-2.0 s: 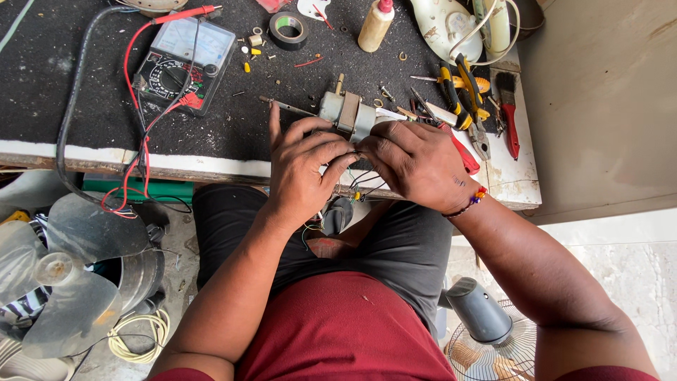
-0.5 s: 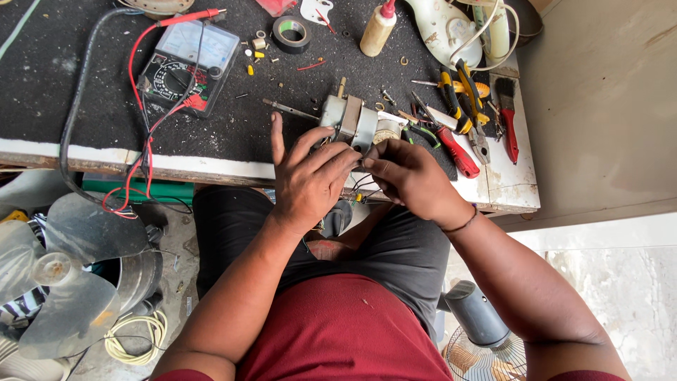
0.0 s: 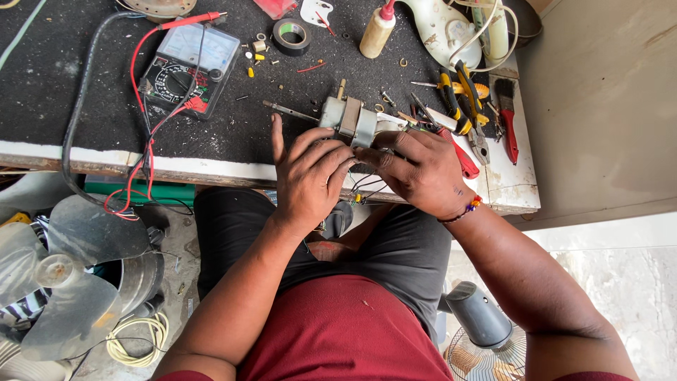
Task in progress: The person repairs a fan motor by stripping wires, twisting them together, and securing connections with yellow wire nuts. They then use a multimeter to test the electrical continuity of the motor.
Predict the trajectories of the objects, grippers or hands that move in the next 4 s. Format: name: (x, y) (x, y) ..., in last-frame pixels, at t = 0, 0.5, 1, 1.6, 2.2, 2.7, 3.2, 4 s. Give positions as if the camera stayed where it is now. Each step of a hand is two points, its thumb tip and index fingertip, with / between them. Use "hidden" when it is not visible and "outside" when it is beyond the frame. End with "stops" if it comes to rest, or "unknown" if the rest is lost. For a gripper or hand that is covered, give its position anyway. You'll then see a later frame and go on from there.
left hand: (356, 157)/(353, 154) (355, 156)/(352, 152) (356, 157)/(350, 155) (359, 157)/(356, 153) (356, 157)/(352, 154) (357, 155)/(356, 152) (355, 157)/(351, 153) (314, 139)/(318, 127)
right hand: (369, 159)/(361, 153) (387, 139)/(383, 146) (370, 151)/(362, 151) (366, 161)/(371, 169) (371, 158)/(365, 152) (365, 158)/(373, 172) (362, 157)/(360, 150) (380, 168)/(384, 165)

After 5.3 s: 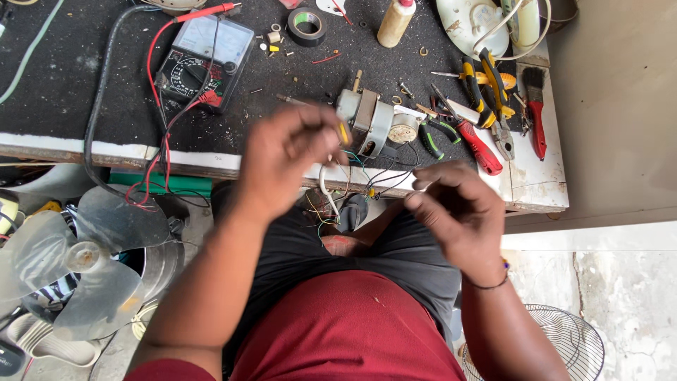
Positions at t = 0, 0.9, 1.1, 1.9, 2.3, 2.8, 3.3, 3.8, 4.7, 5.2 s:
yellow wire nut: (344, 134) (379, 205) (398, 201) hidden hidden hidden hidden (391, 160) (377, 160) (378, 159)
thin motor lead wires: (376, 175) (376, 175) (376, 175) (376, 168) (374, 160) (370, 156) (378, 160) (380, 161) (375, 167) (375, 167)
left hand: (336, 140)/(338, 125) (359, 216)/(364, 208) (348, 178)/(343, 164) (366, 157)/(378, 147) (359, 160)/(375, 149) (369, 157)/(369, 154) stops
right hand: (410, 198)/(418, 183) (387, 208)/(386, 205) (403, 205)/(403, 207) (402, 163)/(397, 160) (375, 165)/(384, 154) (379, 158)/(384, 156) (401, 161)/(395, 154) (395, 167)/(398, 157) (383, 164)/(386, 160) (384, 163)/(389, 163)

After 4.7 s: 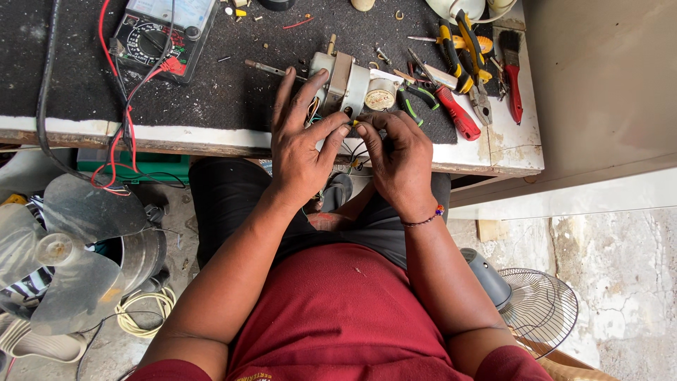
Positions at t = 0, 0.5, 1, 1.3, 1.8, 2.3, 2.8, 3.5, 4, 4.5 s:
yellow wire nut: (354, 123) (355, 122) (356, 122) (353, 122) (354, 122) (352, 123) (348, 127) (342, 132) stops
thin motor lead wires: (353, 132) (353, 132) (352, 132) (352, 137) (352, 138) (351, 139) (350, 141) (355, 145) (340, 153) (332, 155)
left hand: (344, 126)/(350, 120) (343, 123)/(349, 119) (343, 123)/(350, 118) (343, 123)/(349, 117) (342, 123)/(350, 117) (341, 123)/(349, 117) (341, 123)/(349, 117) (302, 167)/(305, 155) (328, 172)/(331, 154) (308, 159)/(312, 153)
right hand: (361, 126)/(364, 123) (361, 126)/(366, 126) (361, 126)/(365, 128) (364, 118)/(380, 144) (363, 117)/(371, 142) (360, 117)/(372, 143) (357, 120)/(374, 142) (369, 161)/(371, 147) (352, 159)/(348, 150) (352, 157)/(348, 149)

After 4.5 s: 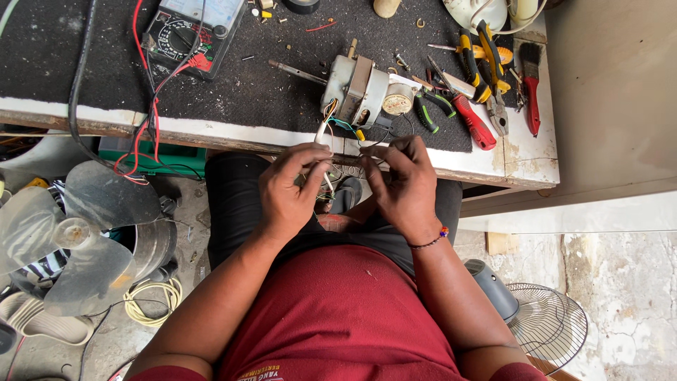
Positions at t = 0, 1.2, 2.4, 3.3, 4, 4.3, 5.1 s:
thin motor lead wires: (349, 156) (331, 149) (348, 147) (356, 150) (386, 131) stops
left hand: (325, 158)/(329, 152) (319, 129)/(319, 111) (335, 145)/(340, 131) (347, 155)/(354, 149) (374, 130)/(380, 124) (377, 129)/(382, 122) (378, 135)/(384, 129)
right hand: (368, 159)/(364, 151) (336, 160)/(332, 150) (358, 151)/(361, 143) (363, 162)/(358, 150) (401, 137)/(397, 130) (397, 137)/(400, 129) (389, 136)/(393, 132)

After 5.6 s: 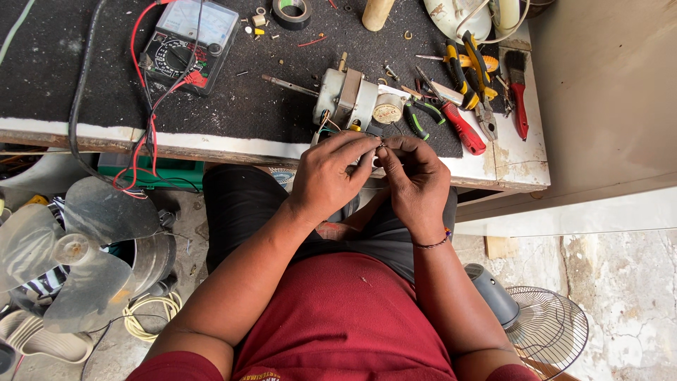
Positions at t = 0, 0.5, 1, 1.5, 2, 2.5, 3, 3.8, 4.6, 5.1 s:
left hand: (373, 146)/(382, 145) (371, 143)/(380, 143) (377, 143)/(388, 135) (380, 138)/(382, 137) (383, 138)/(385, 137) (381, 137)/(390, 132) (380, 137)/(389, 131) (386, 138)/(392, 133) (381, 135)/(387, 128) (381, 135)/(388, 129)
right hand: (385, 148)/(389, 142) (381, 148)/(386, 147) (389, 141)/(391, 145) (390, 139)/(394, 145) (399, 125)/(393, 125) (392, 134)/(396, 130) (403, 138)/(401, 140) (396, 137)/(402, 132) (402, 124)/(392, 124) (399, 133)/(401, 141)

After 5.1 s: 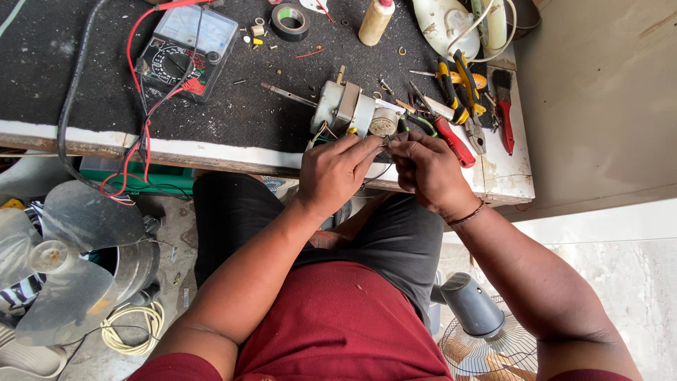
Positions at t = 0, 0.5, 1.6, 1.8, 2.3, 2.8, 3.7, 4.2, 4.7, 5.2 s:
yellow wire nut: (258, 41) (258, 41) hidden hidden hidden hidden (370, 214) hidden hidden hidden
thin motor lead wires: (385, 147) (379, 145) (359, 166) (359, 166) (359, 166) (359, 166) (359, 166) (356, 168) (358, 165) (359, 161)
left hand: (376, 148)/(383, 142) (374, 145)/(382, 138) (269, 44)/(276, 41) (274, 18)/(265, 19) (258, 31)/(266, 34) (274, 7)/(283, 2) (357, 209)/(356, 198) (349, 177)/(351, 161) (356, 173)/(367, 150) (361, 161)/(365, 153)
right hand: (393, 146)/(395, 154) (388, 143)/(383, 138) (441, 156)/(441, 161) (445, 160)/(445, 166) (446, 166)/(448, 177) (437, 180)/(441, 189) (377, 214)/(374, 206) (363, 178)/(366, 157) (366, 166)/(365, 163) (375, 158)/(373, 162)

